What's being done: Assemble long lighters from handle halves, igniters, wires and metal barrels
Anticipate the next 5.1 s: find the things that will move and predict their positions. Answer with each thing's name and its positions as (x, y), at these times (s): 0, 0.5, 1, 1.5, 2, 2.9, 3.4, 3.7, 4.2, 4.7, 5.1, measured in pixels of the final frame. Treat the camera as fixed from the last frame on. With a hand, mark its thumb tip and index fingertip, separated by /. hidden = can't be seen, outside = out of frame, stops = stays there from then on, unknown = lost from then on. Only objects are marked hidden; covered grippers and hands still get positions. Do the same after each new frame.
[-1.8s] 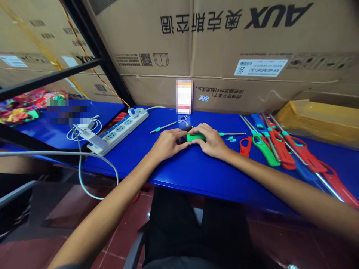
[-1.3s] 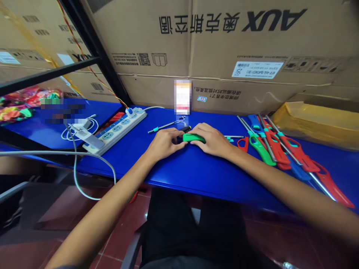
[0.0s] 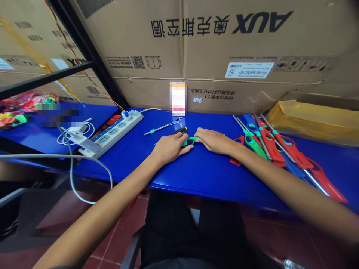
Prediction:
green long lighter body with metal barrel: (192, 140) (192, 142) (190, 141) (194, 136) (195, 139) (187, 138) stops
green handle cover half: (183, 142) (183, 144) (181, 142) (185, 137) (185, 140) (178, 139) stops
teal barrel collar: hidden hidden hidden hidden hidden hidden (231, 127) (229, 132) (228, 133) (223, 137) (225, 135)
black and yellow screwdriver: (178, 132) (178, 132) (178, 132) (172, 132) stops
red handle half with teal trigger: (237, 151) (237, 151) (237, 151) (237, 151) (237, 151) (222, 137) (223, 134) stops
left hand: (192, 146)/(186, 142) (192, 148)/(185, 145) (191, 146)/(183, 145) (192, 136)/(190, 135) (199, 141)/(190, 139) (190, 139)/(185, 137) stops
right hand: (196, 140)/(196, 143) (198, 141)/(199, 145) (195, 141)/(195, 144) (197, 136)/(198, 138) (201, 139)/(199, 140) (229, 134)/(223, 134) (229, 129)/(225, 130) (227, 135)/(225, 137) (226, 135)/(225, 138) (220, 140)/(215, 141) (221, 138)/(216, 134)

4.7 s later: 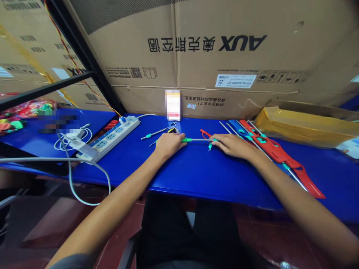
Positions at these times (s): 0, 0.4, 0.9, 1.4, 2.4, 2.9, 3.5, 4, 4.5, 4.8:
green handle cover half: (174, 141) (175, 141) (172, 140) (172, 141) (173, 139) (167, 144) (165, 143) (166, 144) (166, 142) (168, 141)
teal barrel collar: (215, 140) (216, 138) (216, 137) (215, 137) (217, 136) (213, 140) (212, 137) (213, 136) (212, 133) (216, 130)
left hand: (184, 142)/(181, 141) (184, 143)/(180, 141) (182, 143)/(180, 141) (182, 143)/(180, 141) (189, 140)/(189, 138) (195, 145)/(191, 145) (193, 141)/(190, 142) (195, 141)/(191, 143) (194, 138)/(190, 139) (193, 137)/(189, 140)
right hand: (212, 143)/(208, 144) (213, 141)/(208, 137) (210, 139)/(212, 138) (209, 139)/(211, 138) (210, 139)/(210, 137) (209, 143)/(205, 140) (208, 143)/(209, 137) (208, 138)/(207, 135) (210, 135)/(209, 130) (214, 132)/(212, 129)

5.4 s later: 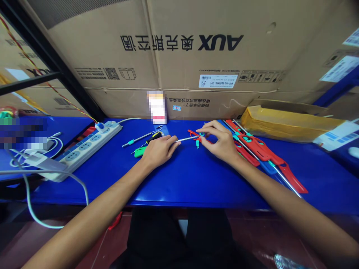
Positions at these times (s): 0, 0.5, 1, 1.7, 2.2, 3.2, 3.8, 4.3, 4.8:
green long lighter body with metal barrel: (162, 146) (162, 145) (161, 147) (162, 148) (164, 150) (168, 151) (166, 151) (172, 150) (177, 149)
green handle cover half: (150, 149) (151, 149) (149, 150) (150, 151) (151, 154) (156, 153) (155, 153) (163, 152) (168, 150)
teal barrel collar: (202, 134) (201, 133) (197, 137) (196, 141) (197, 143) (190, 149) (193, 147) (198, 148) hidden
left hand: (179, 143)/(174, 146) (178, 141)/(173, 145) (179, 143)/(176, 146) (179, 145)/(176, 149) (180, 146)/(177, 150) (181, 150)/(180, 152) (184, 150)/(181, 151) (175, 154)/(175, 151) (178, 153)/(178, 148)
right hand: (201, 135)/(195, 133) (198, 135)/(197, 131) (195, 142)/(195, 135) (193, 144)/(192, 141) (193, 143)/(192, 142) (189, 147)/(186, 147) (190, 149)/(188, 147) (196, 150)/(196, 150) (181, 154)/(180, 147)

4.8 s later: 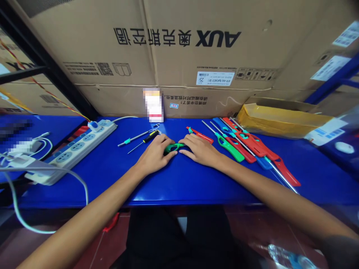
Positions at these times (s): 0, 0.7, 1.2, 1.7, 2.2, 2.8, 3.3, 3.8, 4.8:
green handle cover half: (167, 149) (165, 147) (168, 146) (168, 146) (168, 142) (168, 144) (169, 142) (167, 142) (158, 134)
left hand: (177, 151)/(177, 146) (177, 148)/(175, 146) (175, 150)/(174, 146) (175, 149)/(175, 146) (173, 145)/(174, 140) (174, 148)/(173, 141) (176, 146)/(174, 142) (175, 145)/(173, 143) (164, 126)/(163, 132)
right hand: (179, 152)/(178, 145) (175, 148)/(177, 145) (176, 148)/(176, 147) (177, 149)/(179, 148) (178, 147)/(179, 147) (177, 152)/(172, 148) (178, 152)/(168, 149) stops

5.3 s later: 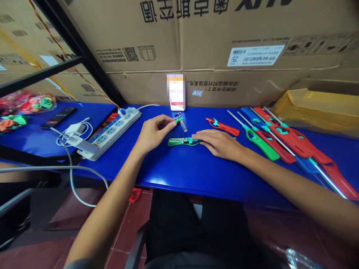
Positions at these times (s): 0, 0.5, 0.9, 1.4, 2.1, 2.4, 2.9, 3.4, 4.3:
green long lighter body with metal barrel: (191, 141) (191, 144) (194, 146) stops
green handle cover half: (170, 124) (167, 136) (172, 139) (168, 140) stops
small clear gas reservoir: (183, 126) (183, 126) (183, 126) (183, 126) (183, 126) (183, 126) (183, 126) (184, 126) (184, 116)
left hand: (177, 123)/(176, 124) (176, 135)/(172, 134) (182, 139)/(179, 136) (186, 149)/(186, 145) (160, 128)/(163, 129) (154, 128)/(154, 125) (162, 124)/(163, 122) stops
right hand: (201, 142)/(191, 139) (208, 142)/(191, 144) (207, 143)/(195, 138) (214, 144)/(207, 140) (226, 124)/(220, 125) (224, 127)/(217, 128) (219, 128)/(213, 131) (184, 126)/(185, 124) (188, 119)/(184, 119)

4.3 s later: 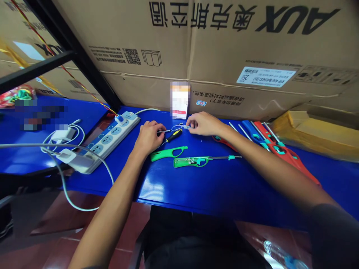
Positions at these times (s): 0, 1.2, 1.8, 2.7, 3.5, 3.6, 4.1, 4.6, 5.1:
left hand: (162, 133)/(166, 132) (164, 133)/(167, 130) (176, 140)/(176, 136) (186, 162)/(186, 161) (186, 161)/(187, 160) (186, 161)/(187, 159) (186, 162)/(187, 160) (189, 167)/(189, 160) (187, 165)/(190, 158)
right hand: (191, 130)/(187, 129) (188, 125)/(183, 125) (207, 163)/(201, 155) (203, 163)/(200, 160) (201, 162)/(199, 162) (201, 162)/(200, 162) (201, 162)/(200, 162) (202, 165)/(199, 163) (210, 159)/(206, 154)

